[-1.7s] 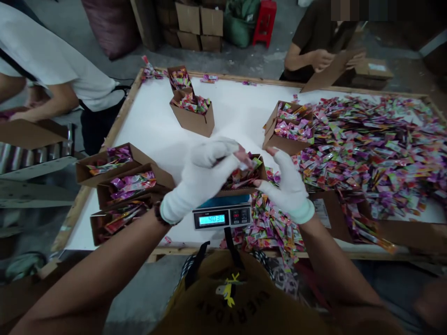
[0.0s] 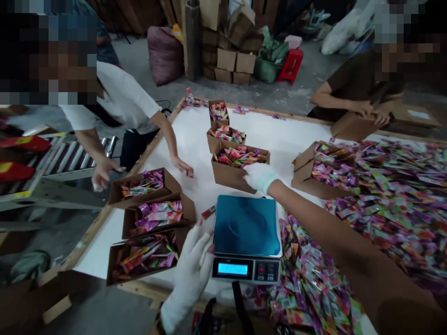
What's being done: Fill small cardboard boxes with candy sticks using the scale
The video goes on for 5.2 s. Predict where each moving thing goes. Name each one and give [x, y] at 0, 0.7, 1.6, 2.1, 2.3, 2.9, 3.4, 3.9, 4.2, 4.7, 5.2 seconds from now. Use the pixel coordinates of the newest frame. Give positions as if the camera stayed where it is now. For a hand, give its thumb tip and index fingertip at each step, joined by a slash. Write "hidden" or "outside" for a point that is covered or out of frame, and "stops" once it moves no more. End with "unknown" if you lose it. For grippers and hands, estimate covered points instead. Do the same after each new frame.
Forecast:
small cardboard box of candy sticks: [240, 167] [225, 160] stops
small cardboard box of candy sticks: [325, 179] hidden [257, 224] [265, 229] [265, 229] [262, 233] [264, 239] stops

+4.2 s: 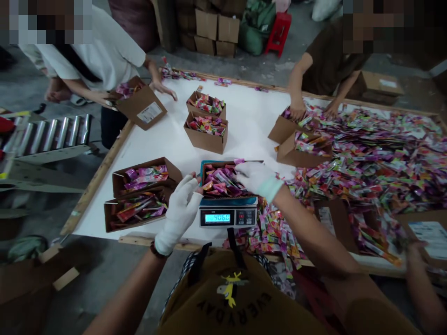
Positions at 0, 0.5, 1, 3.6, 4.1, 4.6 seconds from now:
small cardboard box of candy sticks: [303, 150] [303, 150] [303, 150] hidden [231, 185] [231, 185]
left hand: [201, 190]/[202, 180] [201, 187]/[202, 178] [188, 176]/[187, 168] [186, 182]/[187, 184] [181, 196]/[181, 194] [190, 183]/[192, 180]
right hand: [234, 177]/[234, 174] [238, 174]/[235, 175] [303, 196]/[298, 190] unknown

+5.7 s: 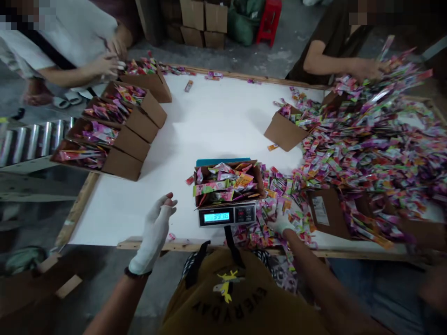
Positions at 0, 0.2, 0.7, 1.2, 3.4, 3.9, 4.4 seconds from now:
small cardboard box of candy sticks: [287, 128] [287, 128] [287, 128] [287, 128] [221, 177] stops
left hand: [170, 199]/[173, 195] [178, 192]/[179, 187] [179, 195]/[181, 190] [172, 193]/[173, 187] [174, 183]/[182, 186] [174, 202]/[182, 203] [181, 200]/[183, 197]
right hand: [270, 216]/[273, 211] [279, 214]/[275, 213] [274, 168]/[272, 164] [302, 180]/[301, 177] [223, 194]/[221, 190] unknown

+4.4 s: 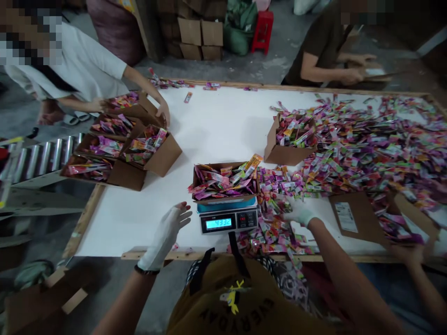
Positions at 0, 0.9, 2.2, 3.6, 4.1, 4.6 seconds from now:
bunch of wrapped candy sticks: hidden [264, 166] [245, 174] hidden hidden hidden
left hand: [182, 207]/[185, 204] [183, 209]/[185, 207] [180, 199]/[184, 194] [196, 188]/[199, 177] [175, 189]/[177, 182] [191, 171]/[192, 163]
right hand: [281, 211]/[284, 195] [281, 167]/[277, 167] [248, 176]/[235, 163] [236, 185]/[236, 182] [294, 204]/[290, 192] [283, 198]/[276, 188]

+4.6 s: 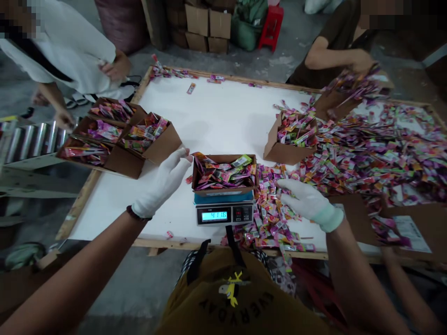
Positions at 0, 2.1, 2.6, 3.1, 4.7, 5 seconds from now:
small cardboard box of candy sticks: [224, 174] [215, 176] [176, 169] [150, 164] stops
small cardboard box of candy sticks: [290, 140] [290, 140] [290, 140] [281, 140] hidden [223, 171]
right hand: [280, 193]/[274, 184] [212, 161]/[214, 165] [292, 165]/[293, 156] [285, 156]/[285, 156] [272, 197]/[275, 194] unknown

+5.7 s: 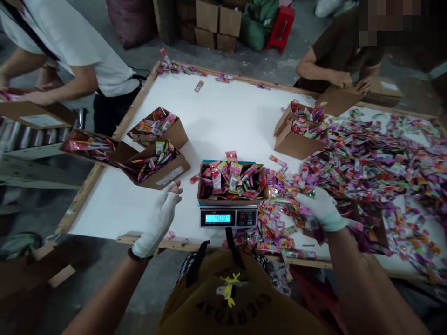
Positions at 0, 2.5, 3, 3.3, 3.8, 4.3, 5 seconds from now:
small cardboard box of candy sticks: [365, 223] [365, 223] [317, 200] [236, 182] [233, 179] stops
right hand: [293, 194]/[292, 189] [401, 229]/[402, 223] [335, 213]/[332, 211] [258, 199]/[253, 198] [270, 195]/[272, 183] [282, 211]/[279, 203] [242, 181]/[237, 182]

